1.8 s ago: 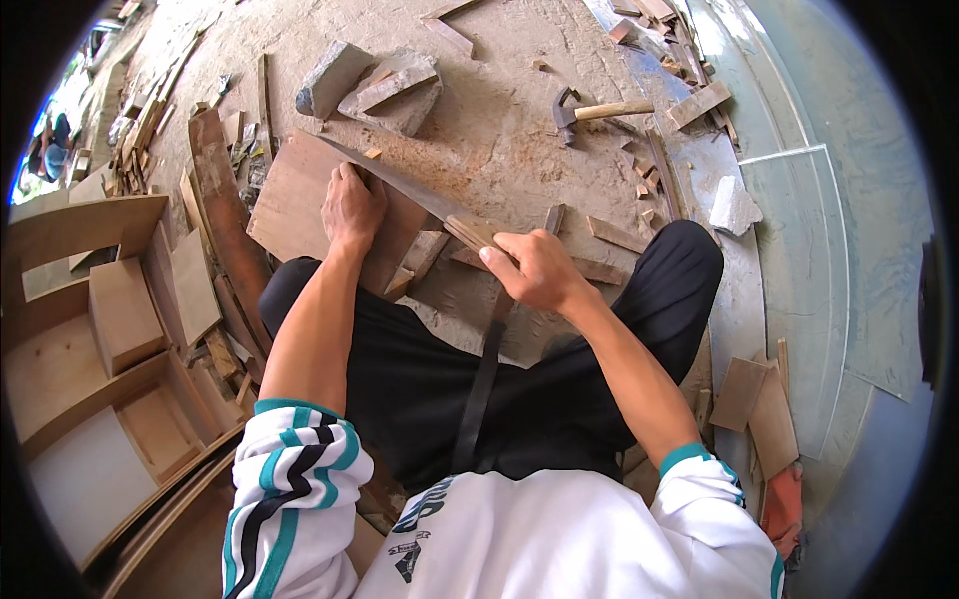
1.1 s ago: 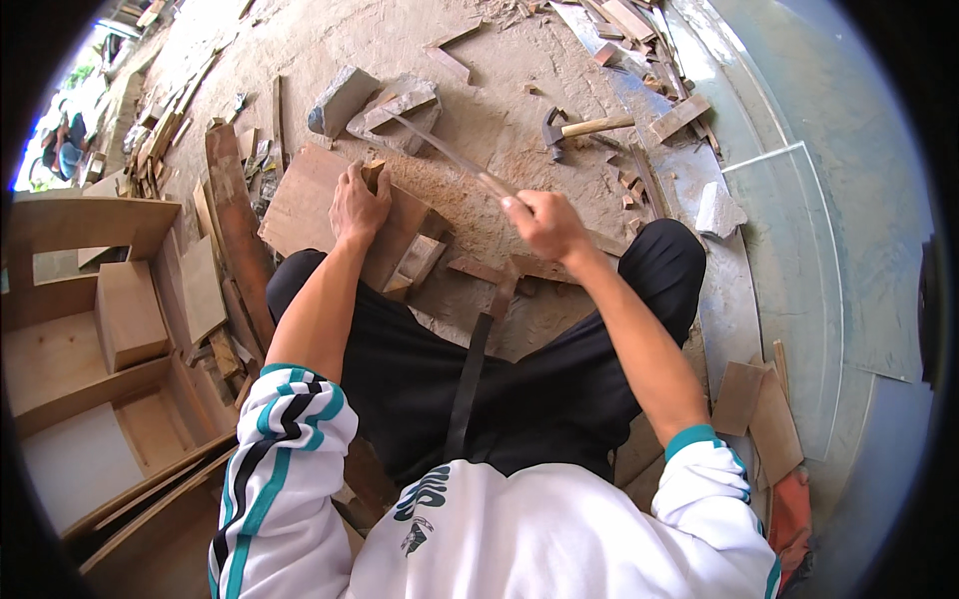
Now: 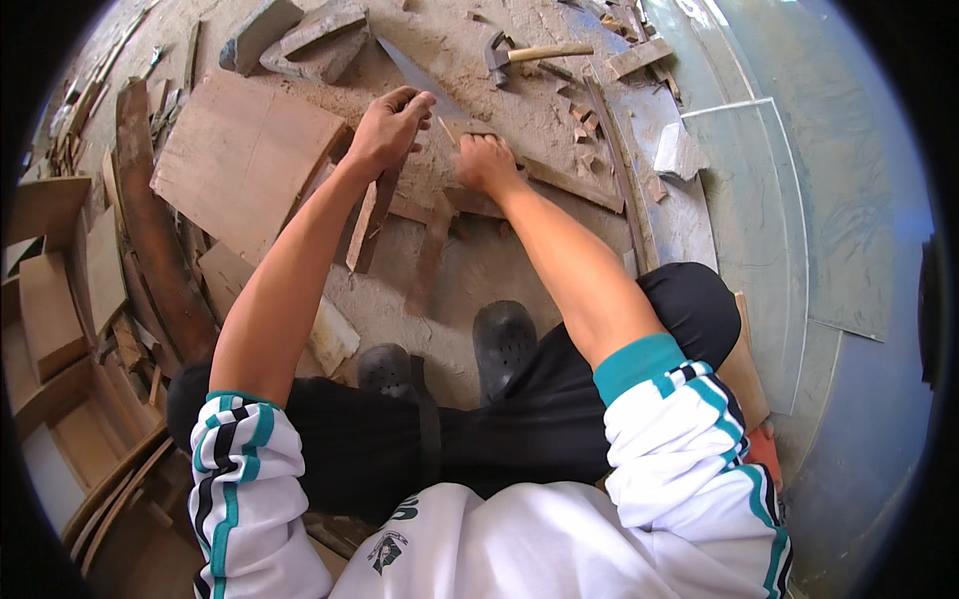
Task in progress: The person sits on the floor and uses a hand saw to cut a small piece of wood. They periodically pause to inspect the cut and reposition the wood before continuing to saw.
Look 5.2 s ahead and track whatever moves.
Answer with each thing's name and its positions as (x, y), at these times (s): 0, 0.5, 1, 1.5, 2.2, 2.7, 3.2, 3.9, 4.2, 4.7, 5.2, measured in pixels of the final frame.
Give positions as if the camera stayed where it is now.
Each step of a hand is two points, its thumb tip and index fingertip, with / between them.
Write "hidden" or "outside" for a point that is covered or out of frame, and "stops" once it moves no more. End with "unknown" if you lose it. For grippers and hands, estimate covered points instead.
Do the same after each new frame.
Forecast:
hand saw with wooden handle: (437, 102) (444, 136) stops
short mitred wood strip: (375, 207) (417, 235) (439, 249) (438, 233) (420, 245) (419, 244) (421, 241) (425, 243) (421, 243) (402, 247) (404, 248)
mitred wood strip: (571, 184) (571, 184) (571, 184) (571, 184) (571, 184) (571, 184) (571, 184) (574, 186) (568, 186) (486, 242) (481, 242)
left hand: (429, 94)/(432, 106) (430, 152)/(441, 158) (449, 171)/(458, 162) (426, 211)/(425, 216) (440, 229)/(422, 229) (446, 230)/(422, 226) (445, 232)/(422, 221) (448, 235)/(424, 227) (444, 240)/(422, 226) (417, 255)/(400, 239) (420, 253)/(405, 237)
right hand: (457, 158)/(467, 148) (486, 181)/(505, 176) (431, 243)/(445, 240) (425, 241)/(448, 244) (412, 257)/(433, 245) (408, 261)/(432, 248) (411, 257)/(434, 246) (558, 195)/(567, 172) (569, 200)/(575, 179) (489, 253)/(493, 225) (485, 253)/(486, 222)

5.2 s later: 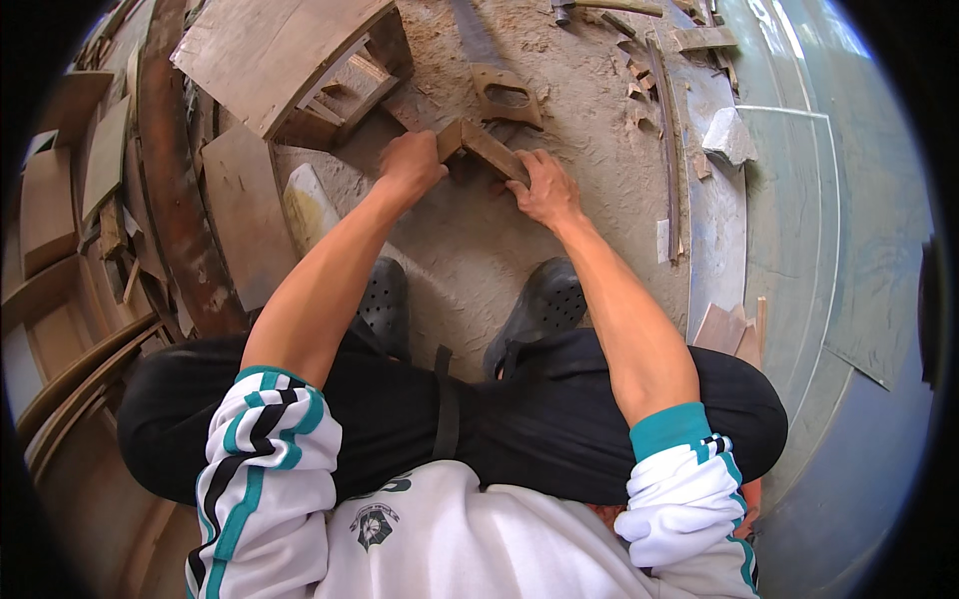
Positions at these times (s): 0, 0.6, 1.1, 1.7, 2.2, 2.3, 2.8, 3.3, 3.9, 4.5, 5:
left hand: (442, 170)/(429, 151) (442, 166)/(429, 145) (442, 163)/(428, 145) (446, 163)/(429, 144) (437, 158)/(423, 131) (439, 162)/(427, 136) (442, 164)/(432, 142) (443, 165)/(431, 144) (431, 177)/(420, 149) (431, 174)/(424, 153) (429, 174)/(422, 157)
right hand: (513, 184)/(520, 153) (516, 178)/(508, 138) stops

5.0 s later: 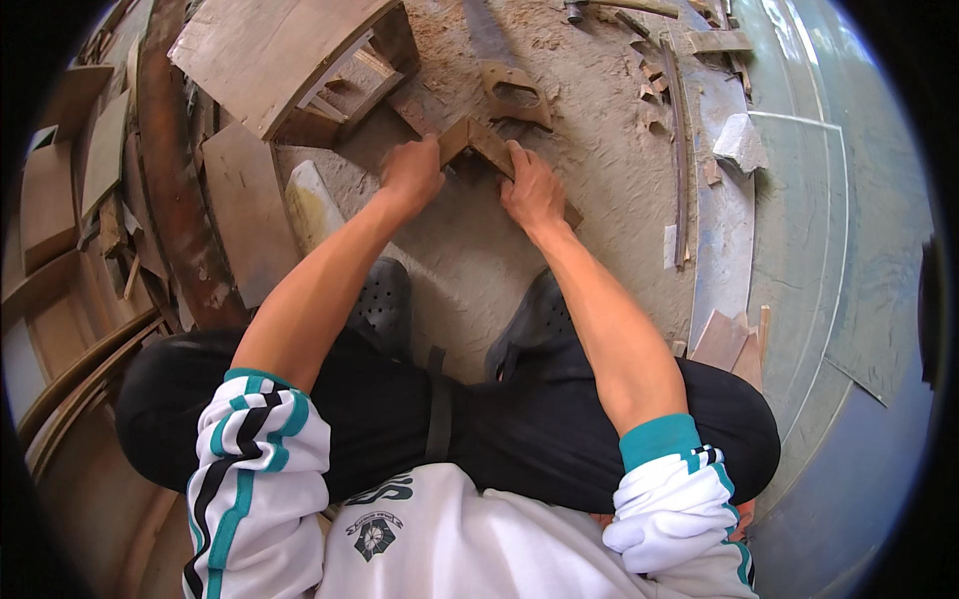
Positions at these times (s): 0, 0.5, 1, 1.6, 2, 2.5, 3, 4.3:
left hand: (434, 173)/(427, 155) (436, 177)/(428, 156) (448, 176)/(431, 154) (477, 148)/(429, 138) (475, 146)/(429, 137) (486, 163)/(433, 135) (477, 168)/(434, 131) (449, 162)/(441, 135)

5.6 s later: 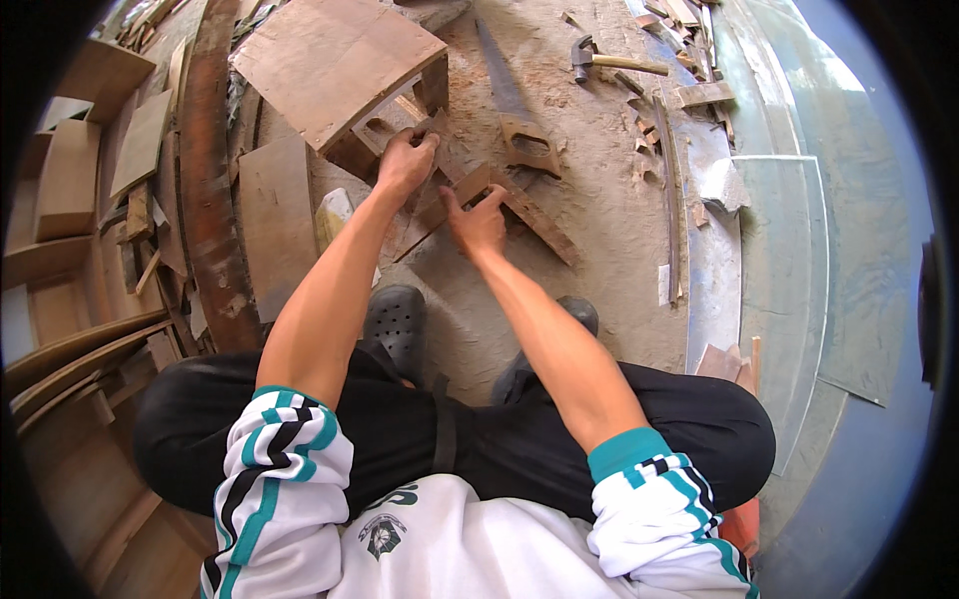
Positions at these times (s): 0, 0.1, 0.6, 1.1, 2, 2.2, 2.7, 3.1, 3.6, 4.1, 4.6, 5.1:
short mitred wood strip: (444, 213) (436, 211) (432, 216) (456, 197) (452, 199) (450, 204) (452, 202) (453, 201) (455, 201) (453, 200) (454, 200) (439, 211)
mitred wood strip: (535, 219) (535, 219) (500, 200) (526, 208) (527, 207) stops
left hand: (439, 135)/(431, 136) (429, 139)/(418, 136) (437, 151)/(427, 147) (468, 179)/(465, 167) (467, 205)/(458, 174) (466, 210)/(459, 178) (465, 211)/(458, 179) (466, 210)/(459, 177) (466, 211)/(461, 177) (463, 210)/(459, 176) (465, 210)/(459, 177) (451, 180)/(427, 182)
right hand: (443, 194)/(497, 187) (415, 200)/(485, 182) (491, 190)/(502, 172) (522, 198)/(515, 178) (519, 222)/(529, 193) (519, 225)/(529, 197) (518, 222)/(527, 195) stops

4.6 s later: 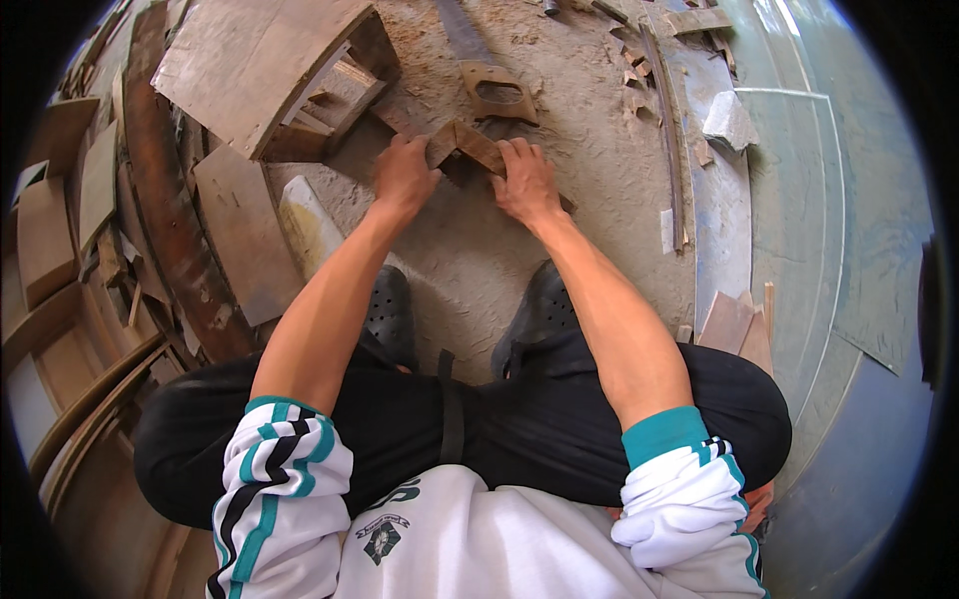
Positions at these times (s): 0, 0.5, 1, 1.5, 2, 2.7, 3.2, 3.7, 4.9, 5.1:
short mitred wood strip: (423, 163) (407, 179) (408, 176) (408, 175) (415, 168) (416, 163) (417, 164) (422, 165) stops
left hand: (436, 172)/(425, 138) (414, 145)/(391, 148) (400, 211)/(384, 194) (397, 210)/(383, 193) (419, 195)/(401, 161) (427, 174)/(413, 141) (431, 175)/(416, 144) (434, 175)/(422, 141) (443, 170)/(420, 136) (451, 164)/(421, 128)

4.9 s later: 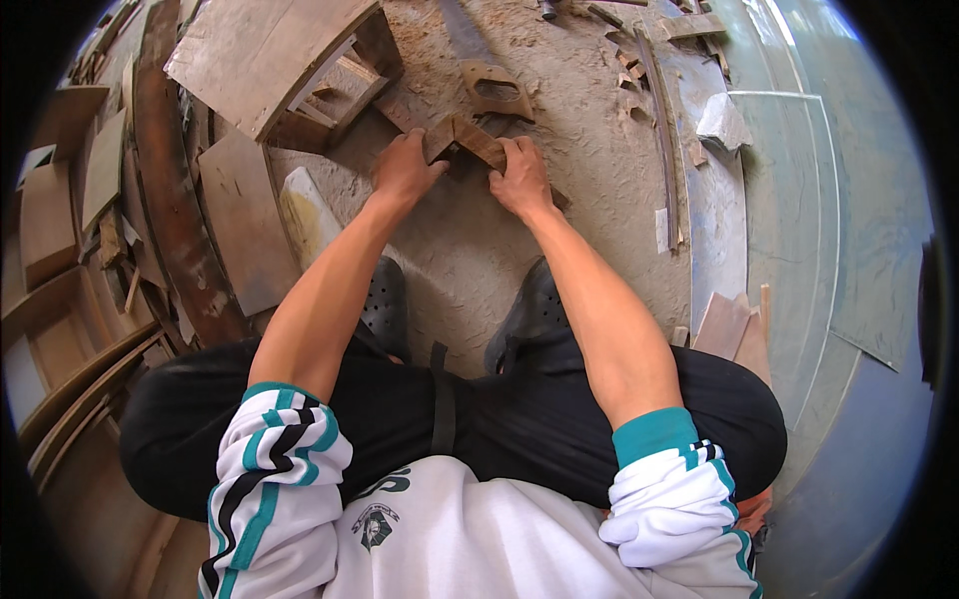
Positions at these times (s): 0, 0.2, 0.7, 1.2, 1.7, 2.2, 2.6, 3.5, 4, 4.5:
hand saw with wooden handle: (475, 58) (475, 58) (475, 58) (475, 58) (475, 58) (475, 58) (475, 58) (473, 54) outside outside
short mitred wood strip: (423, 156) (423, 154) (415, 150) (412, 151) (404, 152) (397, 155) (398, 151) (302, 45) (326, 52) (320, 40)
mitred wood strip: (508, 160) (515, 157) (552, 137) (546, 130) (552, 132) (574, 136) (568, 143) (568, 132) stops
left hand: (442, 166)/(420, 133) (449, 159)/(421, 125) (445, 143)/(419, 119) (450, 126)/(416, 103) (444, 124)/(409, 111) (435, 124)/(399, 113) (438, 125)/(401, 109) outside outside outside
right hand: (494, 171)/(501, 139) (498, 163)/(510, 133) (532, 138)/(558, 120) (523, 131)/(550, 108) (532, 126)/(559, 115) (553, 131)/(578, 121) (523, 120)/(537, 94) (472, 111)/(489, 103) (519, 5)/(538, 33) (394, 58)/(402, 97)

